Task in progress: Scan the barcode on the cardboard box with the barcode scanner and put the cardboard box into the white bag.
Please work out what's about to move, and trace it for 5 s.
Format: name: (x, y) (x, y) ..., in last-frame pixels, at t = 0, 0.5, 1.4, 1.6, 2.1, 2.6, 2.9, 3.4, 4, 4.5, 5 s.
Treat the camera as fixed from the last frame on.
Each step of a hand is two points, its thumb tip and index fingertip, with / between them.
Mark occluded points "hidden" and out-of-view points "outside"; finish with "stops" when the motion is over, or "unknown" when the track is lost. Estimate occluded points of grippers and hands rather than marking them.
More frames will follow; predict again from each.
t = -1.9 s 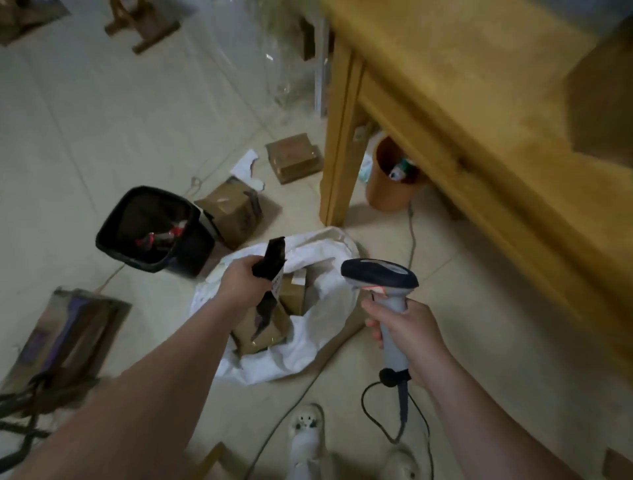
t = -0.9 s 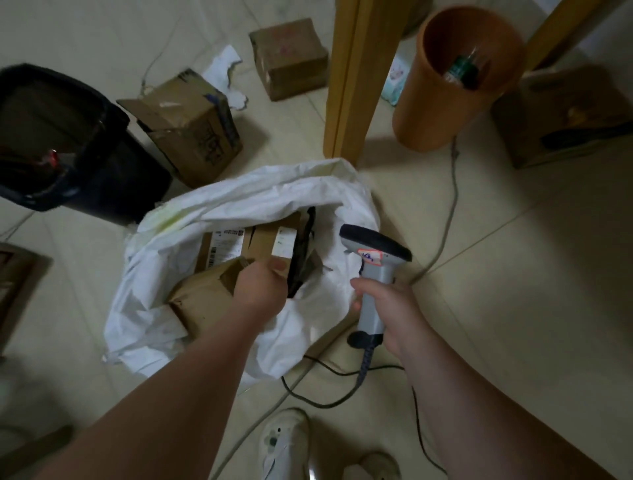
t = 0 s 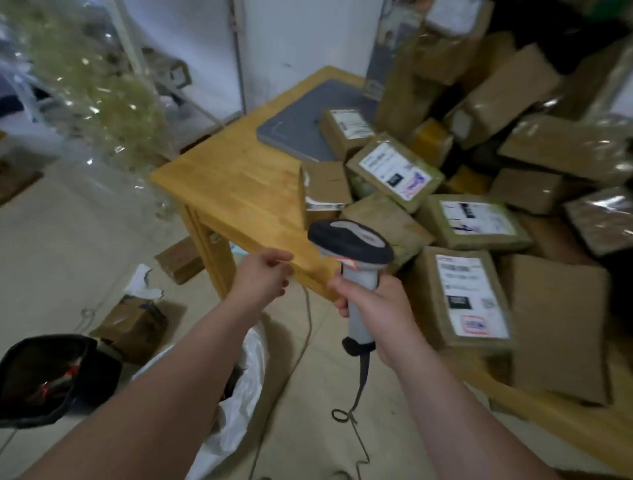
gray and black barcode scanner: (358, 274) (568, 326) (616, 322) (598, 312) (443, 286) (243, 301) (214, 333) (251, 347) (258, 352) (263, 333) (266, 333)
cardboard box labeled 032: (461, 300) (488, 312) (513, 304) (478, 293) (321, 282) (158, 315) (112, 386) (212, 386) (220, 372) (224, 350) (231, 354)
left hand: (286, 268)/(293, 259) (468, 323)/(423, 317) (463, 338)/(442, 316) (439, 333)/(414, 309) (319, 324)/(301, 306) (171, 356)/(170, 347) (123, 401)/(103, 418) (214, 385)/(194, 385) (228, 379)/(205, 374) (233, 361)/(221, 349) (227, 376)/(229, 361)
right hand: (330, 279)/(335, 279) (535, 317)/(536, 320) (579, 305)/(570, 319) (556, 297)/(554, 315) (404, 278)/(407, 294) (212, 302)/(219, 313) (189, 343)/(200, 348) (241, 360)/(245, 361) (250, 362)/(253, 362) (255, 343)/(253, 338) (258, 343)/(260, 338)

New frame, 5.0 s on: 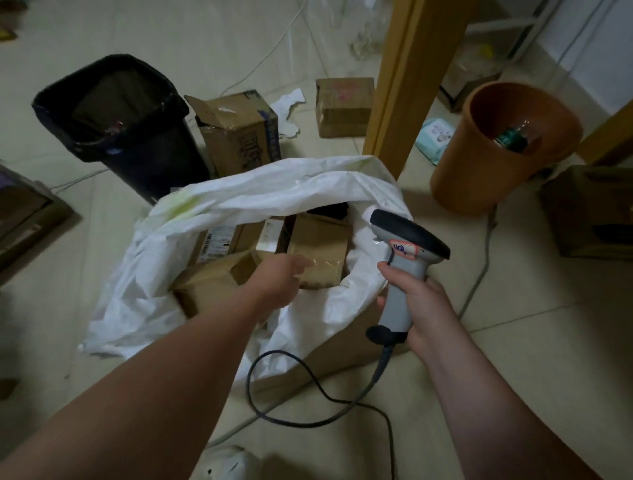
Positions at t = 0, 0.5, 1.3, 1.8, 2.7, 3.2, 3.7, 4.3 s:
left hand: (290, 278)/(309, 261) outside unknown

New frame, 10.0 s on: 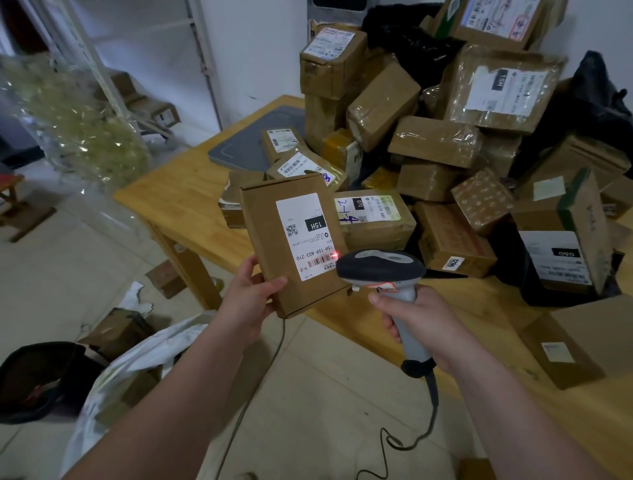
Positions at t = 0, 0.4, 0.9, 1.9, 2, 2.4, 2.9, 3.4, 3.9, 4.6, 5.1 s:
gray and black barcode scanner: (394, 296) (300, 291) (160, 306) (186, 334) (188, 333) (171, 315) (188, 305) (197, 305) (177, 306) (182, 210) (286, 191)
large flat cardboard box labeled 15H: (295, 244) (189, 251) (31, 341) (133, 365) (135, 364) (152, 348) (157, 342) (171, 338) (158, 335) hidden hidden
white woven bag: (139, 391) (139, 391) (139, 391) (153, 395) (154, 395) (146, 377) (152, 372) (160, 368) (168, 351) stops
left hand: (285, 279)/(271, 253) (185, 286)/(181, 270) (28, 370)/(17, 357) (140, 389)/(139, 369) (139, 388)/(138, 369) (164, 358)/(167, 346) (159, 343)/(166, 335) (165, 349)/(171, 342) (143, 344)/(149, 340) (133, 222)/(146, 217) (243, 207)/(229, 194)
right hand: (367, 295)/(381, 314) (276, 303)/(285, 309) (145, 325)/(152, 324) (181, 345)/(188, 330) (184, 342)/(192, 331) (167, 328)/(170, 323) (181, 317)/(185, 310) (191, 316)/(195, 308) (172, 318)/(173, 313) (171, 229)/(172, 224) (268, 201)/(270, 195)

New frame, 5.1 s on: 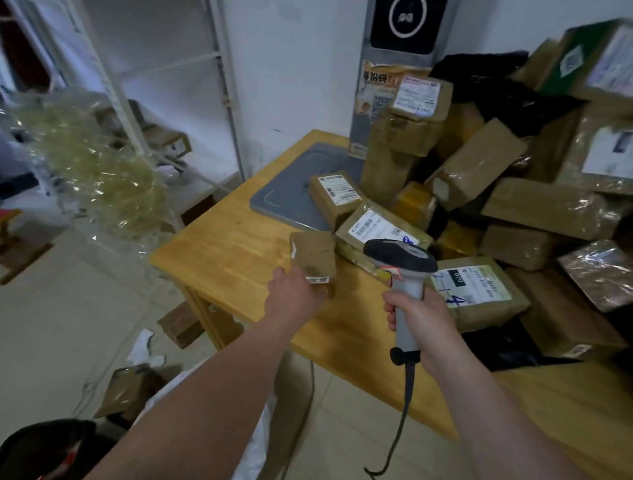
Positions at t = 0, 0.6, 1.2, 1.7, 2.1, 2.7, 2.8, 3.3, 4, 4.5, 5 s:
gray and black barcode scanner: (405, 284) (392, 255) (391, 255) (386, 263) (365, 266) (291, 282) (275, 285) (205, 355) (245, 389) (239, 386) (226, 332)
small cardboard box labeled 15H: (313, 262) (321, 258) (349, 261) (307, 269) (287, 274) (218, 298) (201, 305) (115, 401) (215, 421) (225, 420) (225, 420)
left hand: (325, 286)/(301, 266) (301, 262)/(302, 274) (336, 277)/(328, 271) (300, 288)/(296, 282) (282, 293)/(275, 287) (219, 320)/(218, 313) (202, 326)/(201, 321) (130, 416)/(125, 417) (223, 429)/(206, 431) (212, 425)/(213, 425) (196, 349)/(199, 340)
right hand: (380, 296)/(383, 288) (372, 260)/(375, 254) (370, 251)/(374, 247) (365, 260)/(361, 264) (341, 266)/(341, 274) (266, 288)/(272, 300) (250, 293)/(257, 302) (188, 370)/(195, 375) (236, 402)/(241, 403) (230, 398)/(234, 399) (209, 344)/(215, 348)

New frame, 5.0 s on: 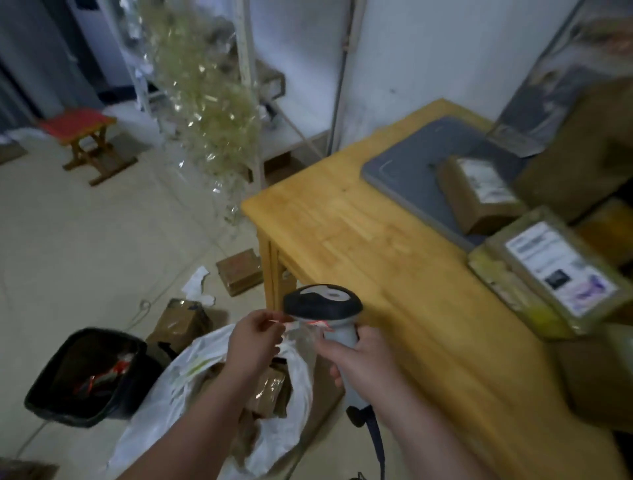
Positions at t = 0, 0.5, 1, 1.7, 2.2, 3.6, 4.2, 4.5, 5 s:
gray and black barcode scanner: (335, 334) (617, 364) outside outside outside (519, 360) (311, 363) (303, 385) (306, 387)
cardboard box labeled 070, marked 2-1-4: (598, 381) (598, 381) (576, 356) (508, 386) (513, 357) (322, 295) (193, 371) (235, 398) (257, 382)
left hand: (279, 329)/(285, 321) (457, 314)/(471, 307) outside outside/(587, 409) outside/(575, 370) (348, 371)/(320, 313) (203, 414)/(171, 396) (241, 426)/(220, 411) (266, 421)/(234, 399)
right hand: (312, 342)/(318, 349) (574, 355)/(571, 359) outside outside outside (478, 355)/(471, 372) (292, 376)/(296, 383) (286, 400)/(293, 394) (294, 398)/(296, 390)

